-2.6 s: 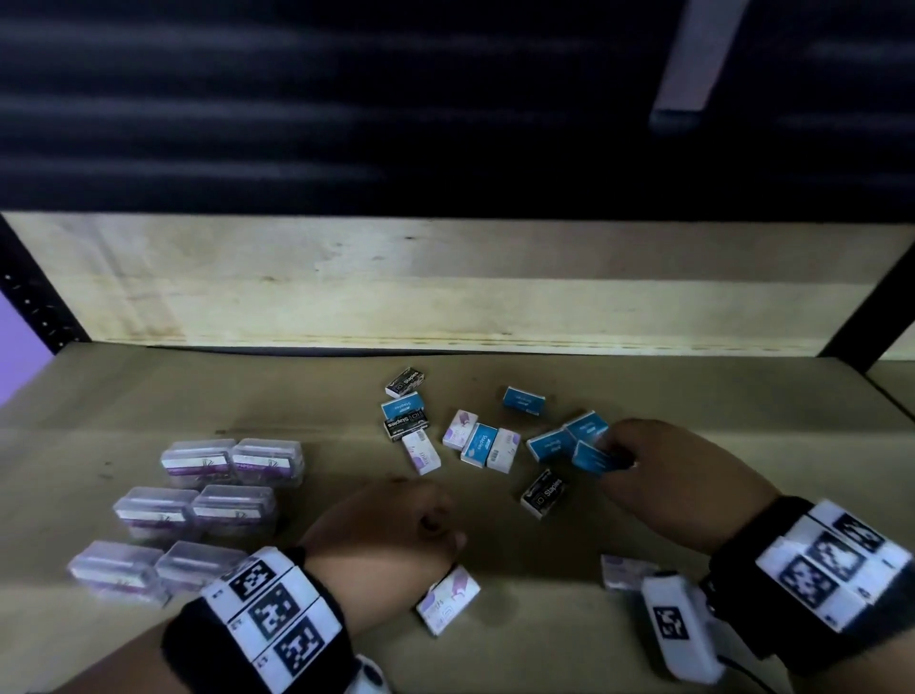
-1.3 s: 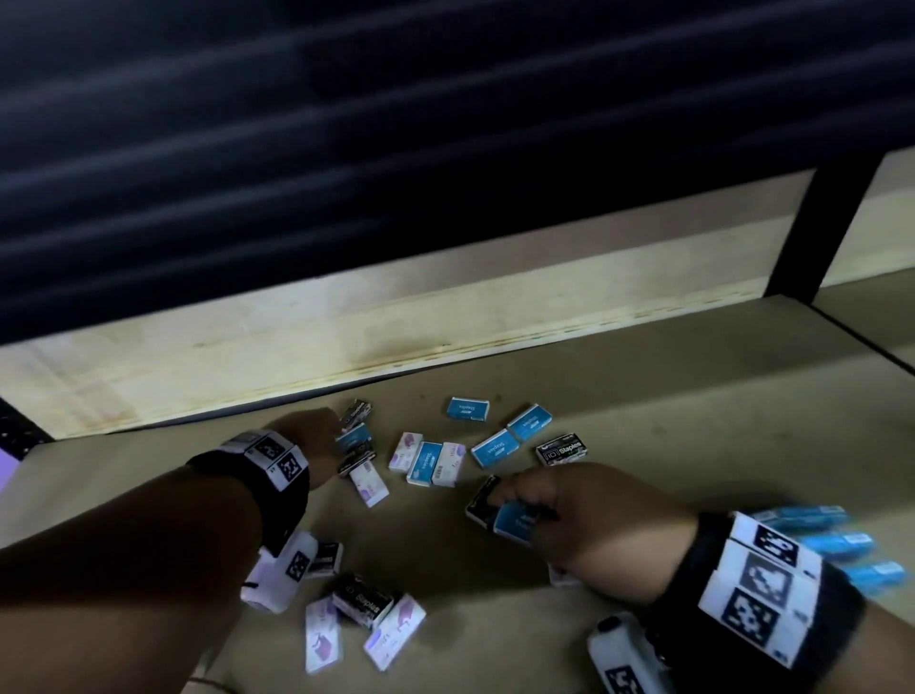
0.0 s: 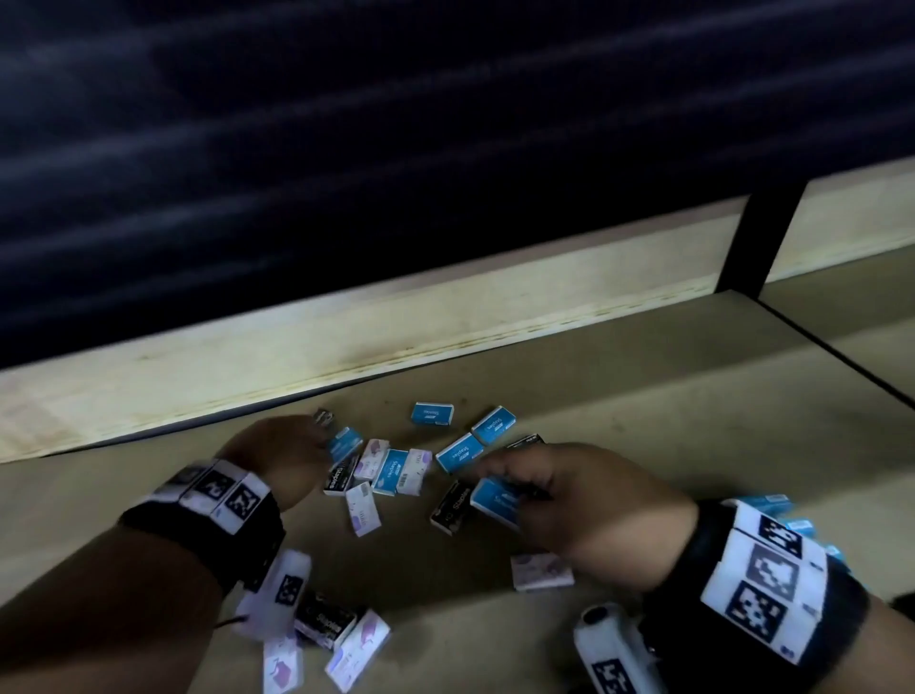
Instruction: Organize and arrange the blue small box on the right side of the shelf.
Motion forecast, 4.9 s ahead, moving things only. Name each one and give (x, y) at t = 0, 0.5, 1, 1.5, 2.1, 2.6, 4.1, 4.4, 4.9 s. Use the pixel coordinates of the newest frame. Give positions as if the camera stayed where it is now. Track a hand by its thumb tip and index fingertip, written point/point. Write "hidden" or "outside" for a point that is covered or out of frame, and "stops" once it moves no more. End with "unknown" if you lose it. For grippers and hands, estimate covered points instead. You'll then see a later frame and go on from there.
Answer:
small blue box: (496, 501) (697, 435) (743, 474) (732, 484) hidden hidden hidden hidden (742, 486)
small blue box: (343, 444) (538, 464) (669, 485) (696, 490) stops
small blue box: (493, 424) (493, 424) (493, 424) (493, 424) (493, 424) (493, 424) (461, 454) (466, 471) (482, 517)
left hand: (326, 447)/(321, 455) (521, 468)/(520, 459) (646, 487)/(639, 474) (673, 493)/(668, 483) (597, 509)/(592, 491) (436, 530)/(436, 529) (369, 506)/(377, 480) (382, 502)/(385, 469) (393, 494)/(397, 473)
right hand: (520, 513)/(449, 464) (719, 452)/(679, 428) (768, 467)/(719, 460) (761, 479)/(712, 473) (671, 462)/(631, 435) (529, 436)/(511, 418) (467, 455)/(457, 447) (475, 472)/(480, 463) (494, 526)/(498, 519)

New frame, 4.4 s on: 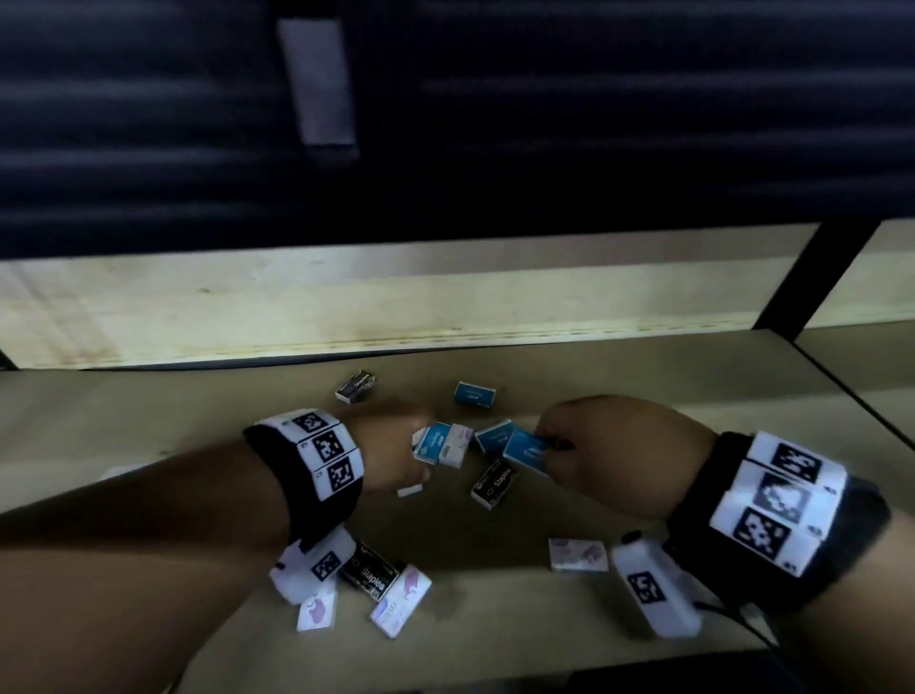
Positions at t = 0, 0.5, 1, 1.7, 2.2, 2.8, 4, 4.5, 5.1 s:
small blue box: (526, 449) (541, 493) (547, 495) (543, 496) (587, 471) (758, 456) (753, 483) stops
small blue box: (432, 442) (437, 442) (435, 435) (470, 511) (502, 522) (653, 487) (718, 481) stops
left hand: (428, 467)/(430, 438) (433, 462)/(438, 444) (468, 457)/(434, 429) (452, 509)/(471, 507) (480, 524)/(512, 518) (642, 483)/(644, 471) (694, 486)/(670, 466) (570, 536)/(567, 504) (445, 534)/(453, 506)
right hand: (539, 450)/(541, 444) (555, 502)/(558, 496) (565, 505)/(556, 492) (560, 506)/(545, 511) (609, 478)/(591, 466) (776, 455)/(755, 443) (764, 432)/(744, 401) (621, 493)/(596, 461) (537, 477)/(524, 463)

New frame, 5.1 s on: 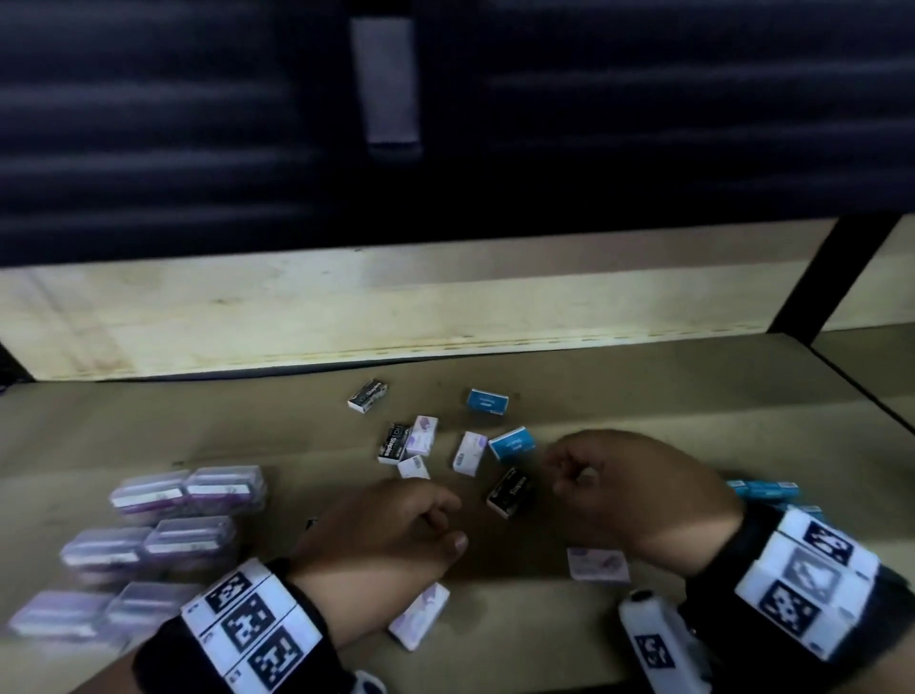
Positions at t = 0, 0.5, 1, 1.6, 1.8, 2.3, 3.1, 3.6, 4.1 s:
small blue box: (510, 442) (510, 442) (513, 446) (512, 445) (515, 443) (532, 438) (556, 503) stops
left hand: (465, 544)/(471, 515) (435, 533)/(438, 496) (435, 530)/(438, 503) (436, 534)/(441, 501) (437, 535)/(440, 503) (447, 537)/(445, 518) (481, 435)/(470, 433) (480, 409)/(482, 398) (465, 406)/(476, 394)
right hand: (555, 485)/(542, 471) (542, 446)/(522, 428) (533, 456)/(520, 437) (520, 459)/(510, 438) (528, 451)/(523, 443) (545, 435)/(547, 440) (581, 507)/(568, 488) (588, 518)/(575, 488) (590, 520)/(572, 492)

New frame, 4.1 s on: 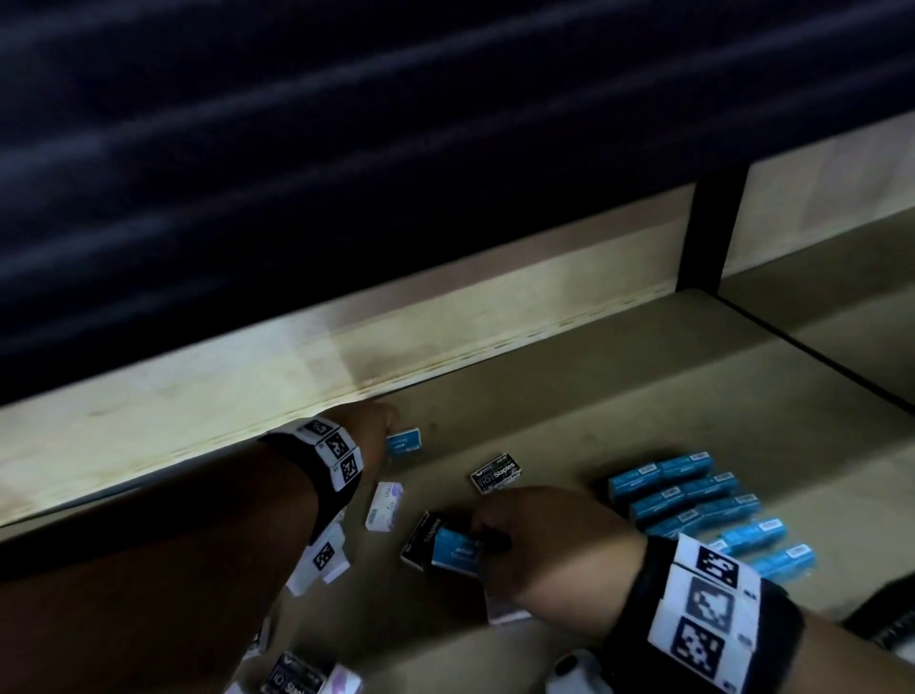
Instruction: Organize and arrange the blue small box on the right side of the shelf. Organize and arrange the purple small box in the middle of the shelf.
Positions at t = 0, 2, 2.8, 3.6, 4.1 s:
small blue box: (457, 552) (653, 444) hidden (654, 447) (654, 447)
small blue box: (403, 441) (615, 453) hidden (607, 461) (607, 461)
small purple and white box: (506, 611) (506, 611) (506, 611) (506, 611) (454, 629)
left hand: (378, 453)/(391, 436) (597, 450)/(595, 452) (494, 508)/(494, 472) (327, 655)/(314, 638) outside/(319, 666)
right hand: (479, 563)/(471, 531) (696, 434)/(673, 427) (569, 481)/(537, 449) (510, 633)/(498, 586) (435, 650)/(458, 603)

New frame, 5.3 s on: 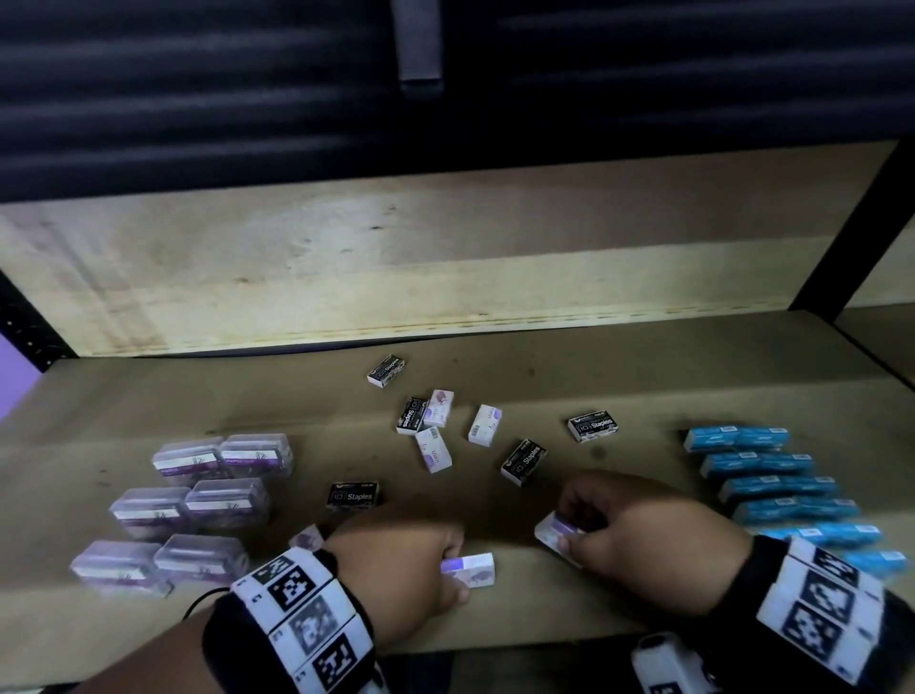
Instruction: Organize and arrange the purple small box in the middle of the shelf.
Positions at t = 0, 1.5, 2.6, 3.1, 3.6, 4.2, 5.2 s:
small purple and white box: (559, 537) (683, 558) (691, 563) stops
small purple and white box: (467, 569) (641, 570) (630, 573) stops
small purple and white box: (485, 424) (485, 424) (485, 424) (485, 424) (485, 427) (477, 431) (547, 462)
left hand: (473, 585)/(444, 548) (616, 566)/(601, 548) (532, 528)/(512, 483) (428, 525)/(420, 478) (402, 523)/(401, 471) (406, 523)/(405, 476) (424, 529)/(428, 486)
right hand: (559, 547)/(557, 518) (693, 559)/(663, 525) (606, 515)/(583, 470) (499, 426)/(488, 406) (496, 435)/(472, 415) (465, 444)/(475, 417) (567, 481)/(540, 473)

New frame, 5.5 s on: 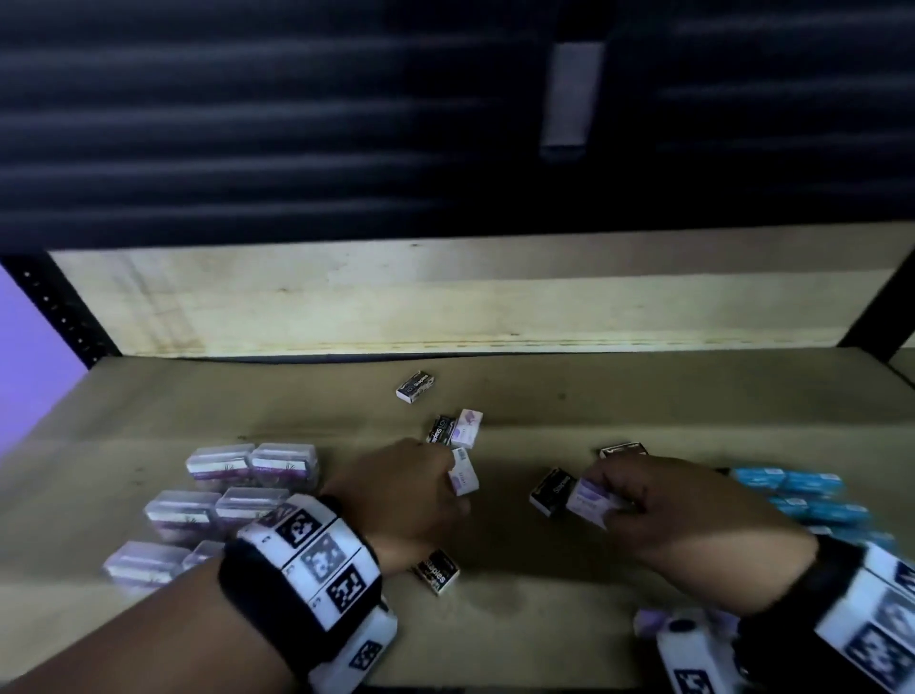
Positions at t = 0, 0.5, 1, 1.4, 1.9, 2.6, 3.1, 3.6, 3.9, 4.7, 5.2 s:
small purple and white box: (592, 502) (627, 509) (682, 514) (685, 518) (679, 569) (708, 577) (716, 577) hidden hidden hidden hidden
small purple and white box: (462, 471) (470, 469) (468, 461) (558, 524) (627, 576) (666, 579) (656, 581) (656, 581) hidden hidden hidden
small purple and white box: (466, 428) (466, 428) (466, 428) (466, 428) (466, 428) (466, 428) (466, 428) (466, 428) (466, 428) (465, 432) (463, 455)
left hand: (463, 502)/(441, 494) (498, 496)/(475, 432) (473, 456)/(454, 458) (545, 525)/(545, 519) (627, 581)/(640, 542) (656, 581)/(660, 558) (607, 550)/(607, 526) (504, 529)/(505, 501) (454, 526)/(455, 492) (359, 486)/(382, 451) (376, 508)/(389, 476)
right hand: (609, 518)/(584, 501) (638, 524)/(606, 496) (685, 520)/(654, 502) (706, 535)/(659, 495) (702, 577)/(662, 539) (732, 585)/(684, 551) (717, 535)/(681, 512) (616, 500)/(599, 486) (532, 469)/(521, 442) (444, 438)/(458, 429) (454, 457)/(469, 452)

